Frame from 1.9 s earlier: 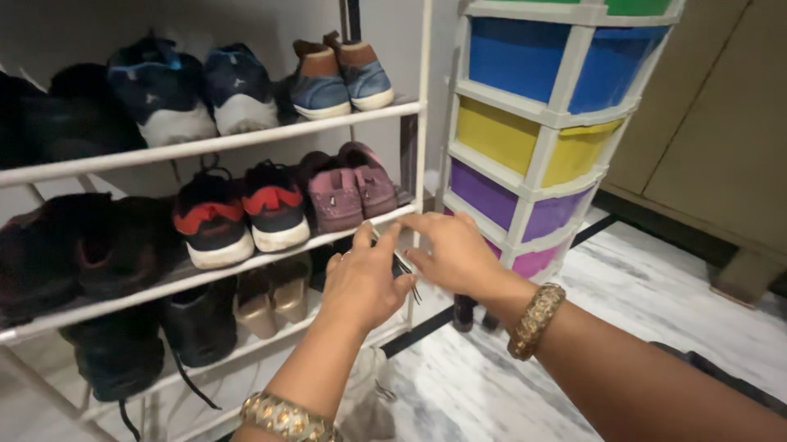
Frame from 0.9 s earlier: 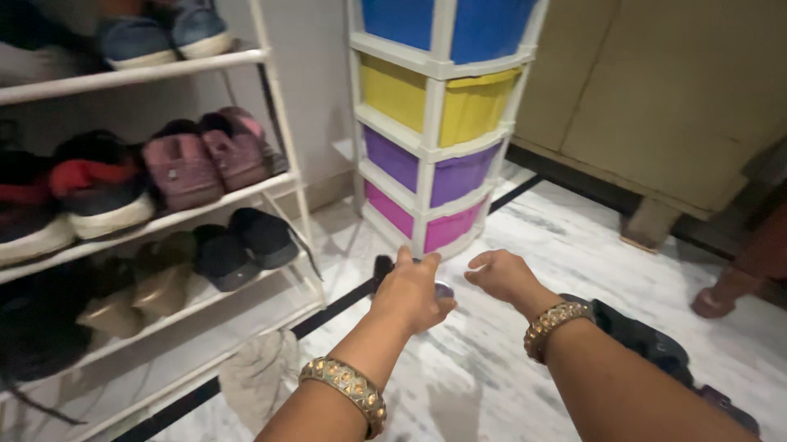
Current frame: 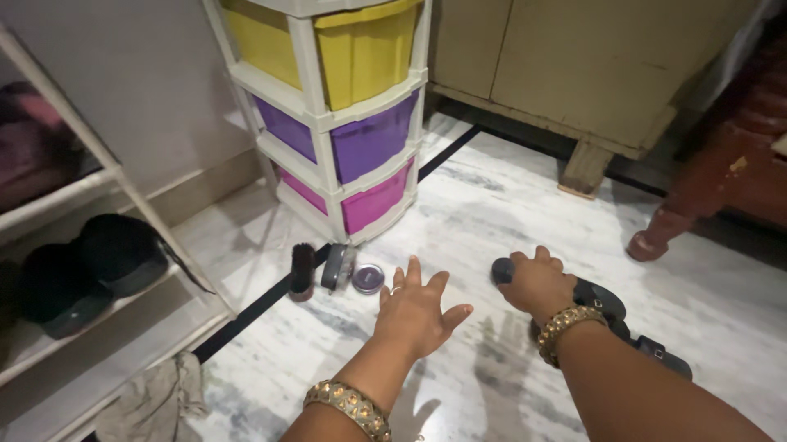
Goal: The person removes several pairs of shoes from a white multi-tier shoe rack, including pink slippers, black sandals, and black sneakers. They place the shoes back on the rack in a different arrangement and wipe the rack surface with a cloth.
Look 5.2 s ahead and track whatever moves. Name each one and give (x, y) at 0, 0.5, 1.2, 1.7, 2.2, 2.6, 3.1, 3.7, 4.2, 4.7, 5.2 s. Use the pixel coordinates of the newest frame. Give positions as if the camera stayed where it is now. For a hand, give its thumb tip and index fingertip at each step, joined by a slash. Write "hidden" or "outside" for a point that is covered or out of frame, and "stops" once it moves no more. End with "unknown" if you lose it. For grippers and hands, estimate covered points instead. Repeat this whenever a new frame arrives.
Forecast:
black buckled sandal: (578, 292) (578, 292) (578, 292) (578, 292) (489, 273) (405, 278) (326, 320) (325, 333) (319, 337) (329, 348) (269, 369)
black buckled sandal: (633, 354) (633, 354) (633, 354) (633, 354) (556, 307) (466, 297) (390, 332) (381, 344) (387, 352) (381, 328) (321, 344)
left hand: (469, 311)/(443, 273) (480, 305)/(454, 278) (500, 305)/(476, 284) (490, 309)/(467, 289) (473, 316)/(452, 291) (406, 334)/(391, 298) (333, 382)/(317, 343) (325, 375)/(307, 359) (340, 396)/(326, 350) (342, 377)/(317, 336) (248, 365)/(232, 360)
right hand: (500, 290)/(512, 259) (521, 300)/(544, 270) (510, 305)/(545, 271) (513, 317)/(532, 277) (480, 323)/(476, 279) (404, 338)/(389, 303) (341, 384)/(317, 357) (360, 363)/(359, 300) (384, 339)/(368, 311) (380, 310)/(372, 297) (314, 300)/(304, 293)

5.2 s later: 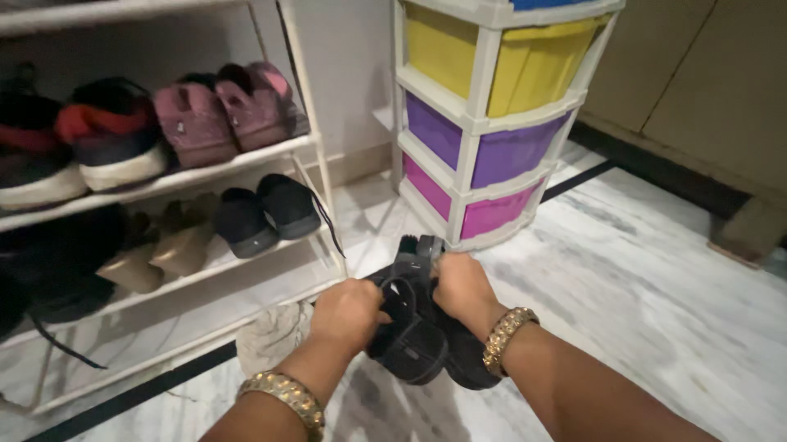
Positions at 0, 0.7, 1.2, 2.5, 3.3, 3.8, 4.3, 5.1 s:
black buckled sandal: (400, 331) (178, 319) (45, 336) (225, 279) (303, 300) (312, 299) (273, 304) (218, 322)
black buckled sandal: (445, 325) (287, 302) (166, 296) (277, 249) (322, 259) (318, 254) (268, 254) (225, 263)
left hand: (384, 321)/(372, 313) (160, 258)/(177, 244) (37, 283)/(54, 261) (221, 280)/(224, 255) (305, 270)/(296, 248) (311, 261)/(303, 241) (264, 260)/(266, 241) (207, 265)/(219, 242)
right hand: (444, 286)/(435, 277) (307, 257)/(309, 249) (204, 256)/(210, 249) (296, 250)/(325, 230) (341, 249)/(361, 233) (339, 241)/(348, 228) (279, 232)/(301, 222) (217, 257)/(249, 220)

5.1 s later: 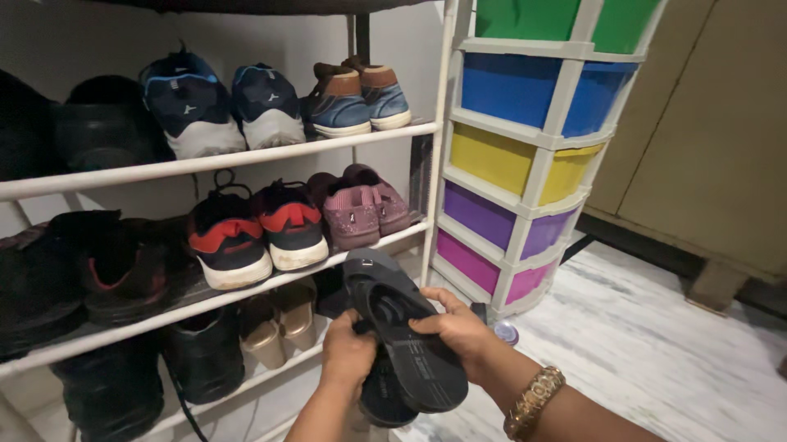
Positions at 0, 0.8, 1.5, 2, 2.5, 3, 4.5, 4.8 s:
black buckled sandal: (384, 383) (425, 401) (425, 423) (426, 424) (426, 424) (426, 424) hidden hidden
black buckled sandal: (401, 329) (435, 353) (443, 392) (425, 406) (425, 406) (425, 406) hidden hidden
left hand: (373, 334)/(374, 314) (398, 359)/(362, 318) (404, 401)/(385, 363) (392, 369)/(369, 336) (374, 330)/(346, 303) (447, 333)/(401, 313) (192, 278)/(160, 243) (78, 283)/(30, 207)
right hand: (412, 322)/(413, 294) (451, 345)/(437, 311) (461, 398)/(440, 352) (435, 407)/(407, 358) (410, 356)/(398, 318) (412, 325)/(394, 302) (245, 312)/(230, 281) (167, 307)/(175, 245)

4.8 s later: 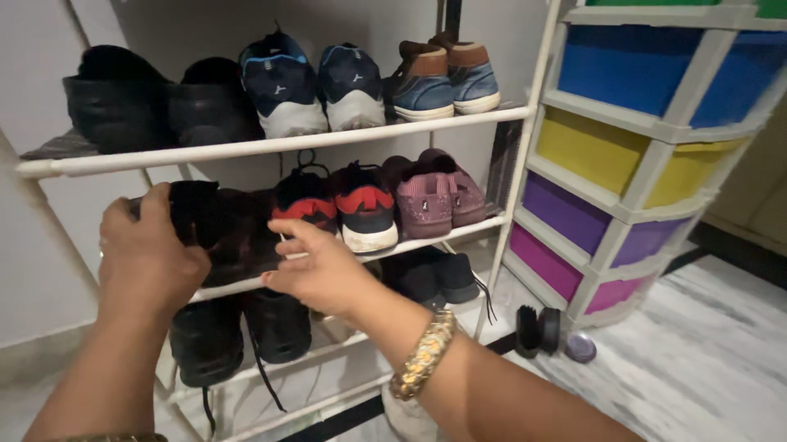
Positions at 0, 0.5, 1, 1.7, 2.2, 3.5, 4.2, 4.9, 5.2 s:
dark strapped shoe with red trim: (234, 236) (211, 234) (224, 233) (228, 222) (213, 223) (153, 213) (146, 207) (142, 206) (135, 203)
dark strapped shoe with red trim: (154, 227) (148, 228) (149, 224) (147, 232) (144, 232) (145, 250) (122, 258) (123, 263) (113, 261)
left hand: (195, 250)/(162, 182) (217, 267)/(168, 200) (208, 225)/(168, 199) (185, 239)/(166, 207) (210, 268)/(167, 206) (196, 250)/(150, 229) (162, 231)/(113, 190) (165, 217)/(109, 200) (155, 218)/(96, 200)
right hand: (265, 281)/(272, 224) (216, 283)/(228, 206) (215, 301)/(231, 247) (225, 262)/(253, 233) (223, 268)/(240, 239) (161, 232)/(176, 172) (148, 233)/(182, 178) (185, 212)/(179, 226) (179, 211)/(165, 241)

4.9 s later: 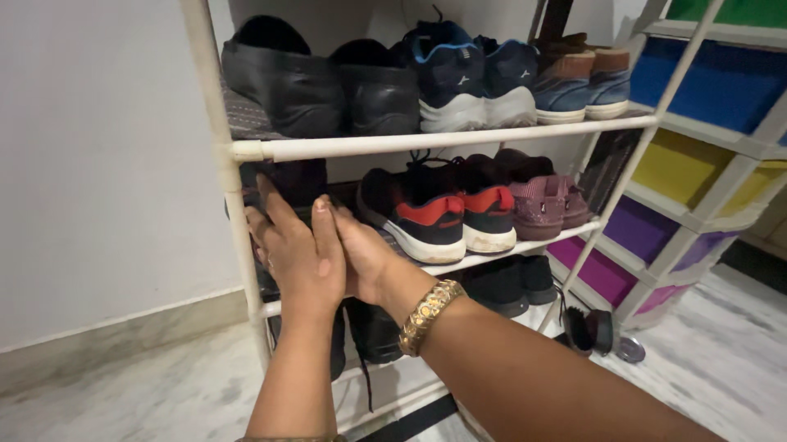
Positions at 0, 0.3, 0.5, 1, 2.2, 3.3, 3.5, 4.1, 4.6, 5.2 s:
dark strapped shoe with red trim: (289, 190) (288, 185) (292, 183) (290, 182) hidden hidden (253, 202) stops
left hand: (324, 204)/(257, 182) (317, 204)/(249, 181) (317, 202)/(252, 178) (325, 209)/(255, 184) (356, 173)/(297, 160) (373, 239)/(314, 143) (409, 209)/(363, 109) (417, 224)/(378, 130) (480, 234)/(489, 146) (507, 254)/(479, 184)
right hand: (330, 199)/(305, 213) (323, 197)/(292, 228) (318, 191)/(285, 223) (315, 197)/(282, 229) (367, 189)/(366, 166) (382, 241)/(379, 152) (414, 217)/(431, 126) (451, 227)/(463, 132) (498, 215)/(526, 124) (515, 233)/(543, 160)

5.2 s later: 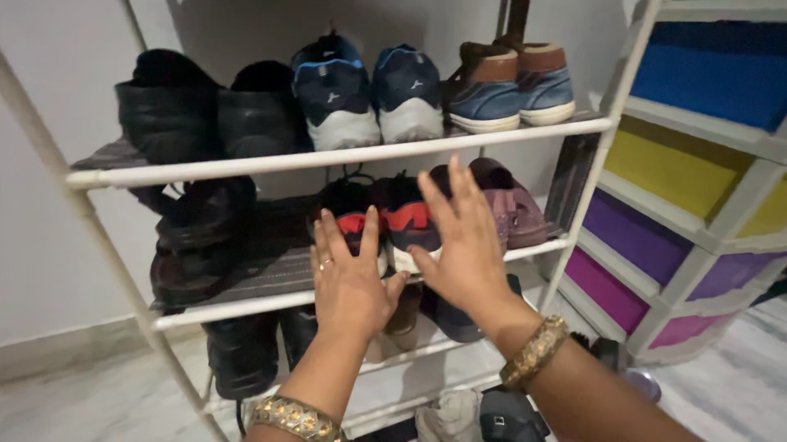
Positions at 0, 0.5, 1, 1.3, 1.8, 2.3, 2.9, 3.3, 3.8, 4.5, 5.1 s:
black buckled sandal: (510, 419) (510, 419) (510, 419) (510, 419) (510, 419) (510, 419) (510, 419) (510, 419) (510, 419) (510, 419) outside
left hand: (407, 277)/(371, 202) (399, 254)/(340, 196) (377, 238)/(337, 222) (377, 240)/(343, 229) (379, 245)/(331, 211) (284, 217)/(254, 223) (379, 214)/(358, 185) (537, 279)/(521, 238) (589, 373)/(556, 329) (559, 424)/(517, 389) outside/(498, 420)
right hand: (412, 254)/(423, 177) (430, 254)/(452, 190) (431, 250)/(471, 176) (446, 241)/(473, 178) (431, 233)/(444, 199) (435, 234)/(449, 193) (445, 241)/(456, 194) (500, 276)/(486, 254) (573, 380)/(546, 337) (591, 417)/(570, 374) (583, 441)/(532, 377)

